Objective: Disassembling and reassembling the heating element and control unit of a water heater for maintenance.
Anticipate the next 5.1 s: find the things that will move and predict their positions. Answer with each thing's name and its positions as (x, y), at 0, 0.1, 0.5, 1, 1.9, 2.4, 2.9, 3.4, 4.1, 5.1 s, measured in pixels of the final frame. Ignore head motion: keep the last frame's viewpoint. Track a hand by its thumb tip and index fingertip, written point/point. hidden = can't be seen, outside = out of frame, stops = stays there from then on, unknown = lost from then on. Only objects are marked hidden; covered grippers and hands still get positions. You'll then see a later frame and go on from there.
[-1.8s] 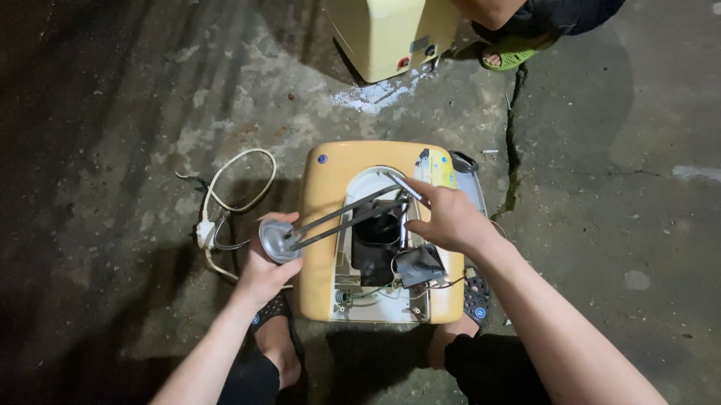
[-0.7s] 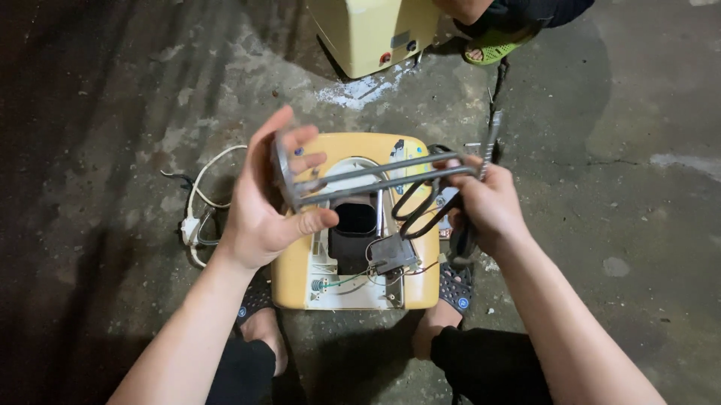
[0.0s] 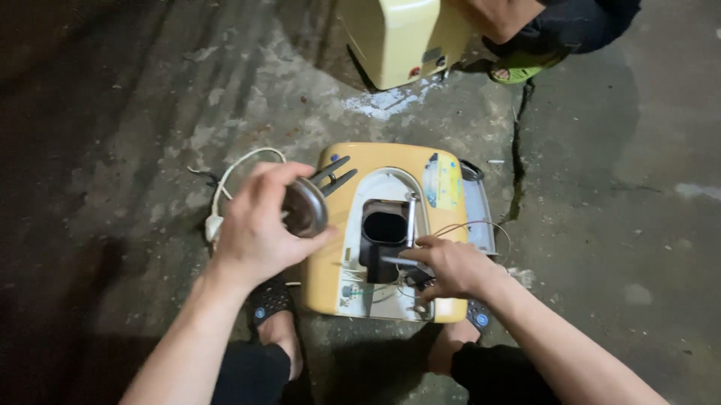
metal heating element with oval flange: (318, 189) (322, 191) (333, 205) (381, 214) (400, 236) (394, 265) stops
screwdriver with dark handle: (415, 264) (415, 267) (441, 236) (521, 214) (509, 229) (481, 234) (452, 233) (447, 240) (449, 237) (469, 222)
maroon thermostat unit with wires: (417, 273) (417, 270) (434, 251) (496, 213) (518, 213) (473, 231) (431, 238) (422, 236) (386, 210) (397, 202)
left hand: (337, 231)/(307, 168) (341, 243)/(317, 175) (341, 245)/(331, 181) (380, 282)/(400, 232) (402, 318)/(409, 297) (398, 216)/(400, 202) (408, 229)/(403, 220) (406, 216)/(397, 187) (386, 188)/(375, 174) (392, 192)/(389, 169)
right hand: (426, 302)/(406, 252) (438, 286)/(410, 248) (445, 270)/(438, 230) (524, 186)/(488, 206) (550, 184)/(485, 175) (491, 193)/(467, 196) (452, 205)/(435, 202) (446, 188)/(418, 210) (402, 237)/(408, 227) (418, 235)/(427, 209)

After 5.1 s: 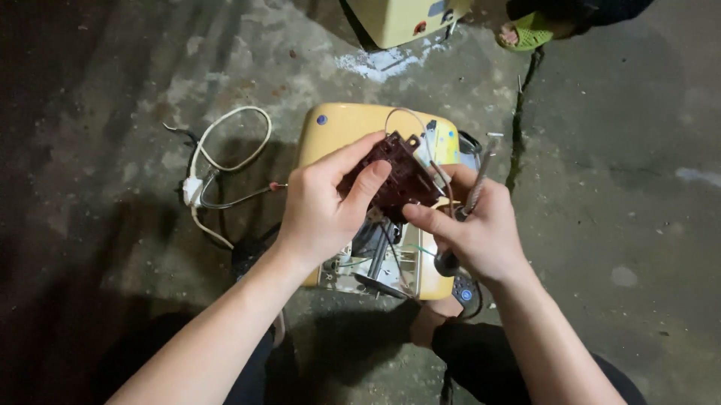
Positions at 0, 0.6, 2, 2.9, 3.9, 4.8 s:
screwdriver with dark handle: (470, 205) (507, 204) (498, 216) (502, 224) (563, 186) (580, 190)
maroon thermostat unit with wires: (394, 178) (435, 208) (423, 217) (411, 215) (362, 162) (412, 222)
left hand: (389, 166)/(386, 139) (402, 210)/(425, 193) (415, 247)/(414, 184) (404, 226)/(408, 157) (338, 162)/(332, 129) (389, 229)/(382, 206)
right hand: (412, 216)/(425, 188) (460, 230)/(451, 208) (440, 254)/(440, 216) (434, 248)/(440, 187) (529, 155)/(516, 147) (565, 159)/(540, 150)

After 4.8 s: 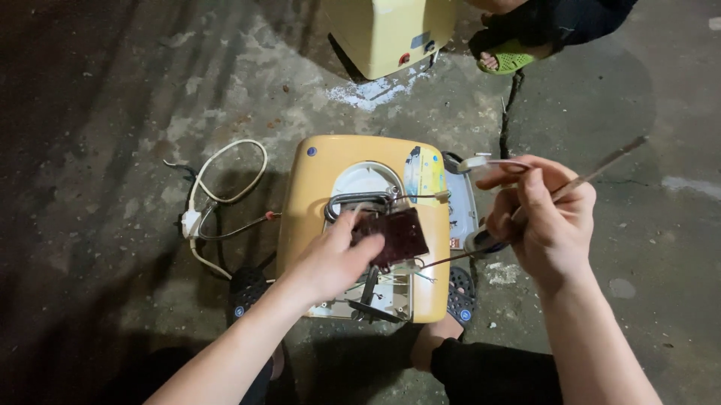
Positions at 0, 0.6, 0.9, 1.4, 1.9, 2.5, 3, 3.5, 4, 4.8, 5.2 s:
screwdriver with dark handle: (549, 199) (557, 223) (526, 221) (488, 221) (441, 243) (464, 247) (460, 249) (468, 228) (471, 230) (455, 230) (453, 234)
maroon thermostat unit with wires: (395, 236) (422, 296) (412, 295) (380, 292) (368, 313) (364, 293) (397, 241) (412, 228) (408, 228) (397, 217) (394, 219)
left hand: (374, 244)/(369, 222) (404, 267)/(402, 229) (401, 253)/(405, 238) (394, 235)/(390, 240) (395, 238)/(395, 242) (345, 200)/(352, 188) (335, 186)/(334, 172) (385, 222)/(385, 202) (385, 235)/(388, 208) (407, 250)/(376, 189) (400, 246)/(375, 193)
right hand: (532, 171)/(509, 164) (585, 212)/(564, 203) (528, 181)/(502, 182) (456, 202)/(438, 207) (419, 243)/(402, 226) (433, 249)/(407, 215) (412, 243)/(411, 223) (437, 207)/(427, 219) (430, 216)/(427, 212) (417, 220)/(420, 219) (414, 223)/(417, 224)

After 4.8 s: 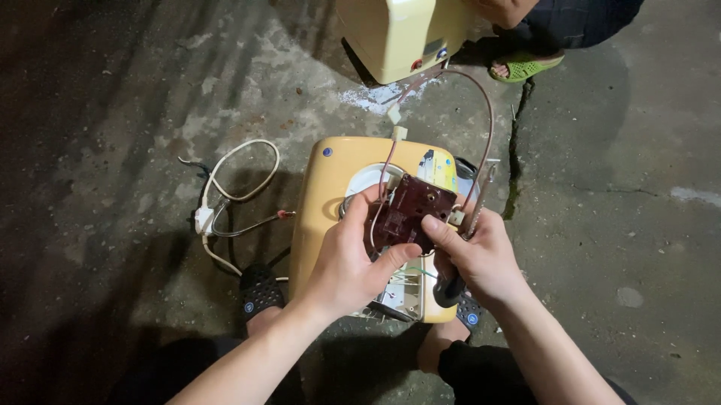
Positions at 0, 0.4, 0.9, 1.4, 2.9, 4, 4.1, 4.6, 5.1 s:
metal heating element with oval flange: (385, 306) (385, 306) (385, 306) (385, 306) (546, 193) (396, 186) (378, 196) (308, 205) (292, 215)
screwdriver with dark handle: (466, 231) (464, 234) (462, 237) hidden (565, 227) (462, 248) (461, 250) (455, 260) (449, 271)
maroon thermostat unit with wires: (412, 215) (409, 217) (406, 219) (354, 176) (381, 251) (371, 260) stops
left hand: (422, 246)/(391, 189) (415, 242)/(391, 192) (403, 246)/(396, 189) (359, 198)/(348, 149) (390, 259)/(365, 226) (371, 199)/(382, 201) (357, 197)/(376, 196) (341, 200)/(342, 192) (322, 178)/(323, 193)
right hand: (429, 220)/(431, 219) (426, 222)/(428, 224) (419, 226)/(425, 222) (407, 246)/(427, 216) (542, 191)/(545, 202) (416, 270)/(412, 258) (399, 293)/(383, 272) (378, 313)/(359, 259) (391, 322)/(384, 274)

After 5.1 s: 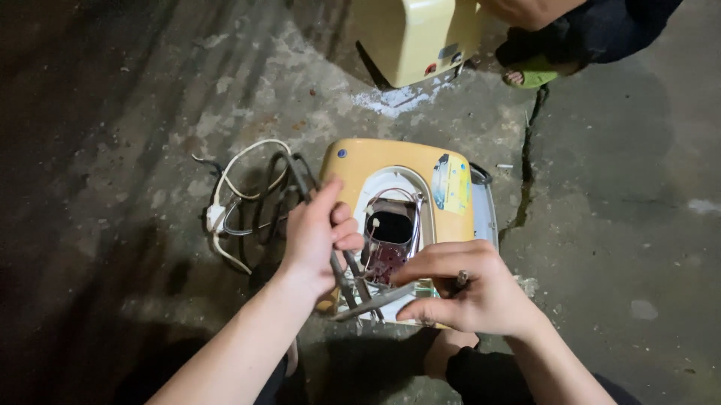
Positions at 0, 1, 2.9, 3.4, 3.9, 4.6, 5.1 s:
metal heating element with oval flange: (319, 225) (584, 203) (634, 262) (569, 206) (478, 173) (344, 192) (370, 143)
screwdriver with dark handle: (462, 281) (651, 201) (624, 316) (620, 229) (505, 250) (447, 230) (451, 258)
black rubber gasket ring: (480, 174) (480, 174) (454, 195) (388, 240) (363, 237) (319, 184) (345, 199)
left hand: (335, 184)/(336, 198) (352, 205)/(361, 196) (480, 217)/(473, 209) (382, 223)/(388, 208) (359, 218)/(380, 187) (372, 226)/(351, 218) (405, 258)/(389, 242)
right hand: (402, 331)/(396, 283) (607, 192)/(609, 188) (635, 259)/(665, 251) (576, 210)/(583, 202) (454, 204)/(467, 211) (398, 235)/(408, 232) (400, 270)/(425, 232)

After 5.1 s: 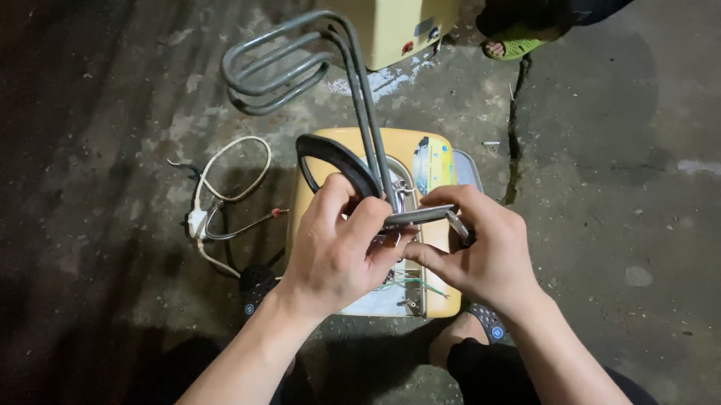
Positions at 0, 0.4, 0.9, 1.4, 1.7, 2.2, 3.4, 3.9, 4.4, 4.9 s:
metal heating element with oval flange: (359, 107) (368, 111) (363, 94) (331, 108) (371, 117) (388, 126) (334, 153) (318, 145) (335, 143) (421, 162)
screwdriver with dark handle: (460, 228) (459, 233) (434, 237) (413, 272) (434, 271) (421, 265) (443, 224) (421, 272) (423, 270) (496, 217)
black rubber gasket ring: (336, 171) (332, 177) (287, 146) (325, 150) (346, 147) (381, 143) (306, 170) (317, 177) (330, 185) (346, 195)
left hand: (409, 232)/(390, 216) (404, 236)/(384, 215) (325, 177)/(321, 170) (363, 178)/(365, 146) (391, 186)/(400, 170) (408, 190)/(410, 173) (335, 203)/(326, 194) (339, 195)/(337, 188) (374, 178)/(373, 183) (339, 190)/(347, 142)
right hand: (404, 247)/(428, 203) (422, 225)/(436, 214) (428, 215)/(418, 216) (403, 222)/(395, 236) (429, 268)/(404, 221) (441, 272)/(409, 222) (426, 248)/(430, 238) (407, 288)/(396, 234) (417, 253)/(393, 250) (435, 208)/(442, 217)

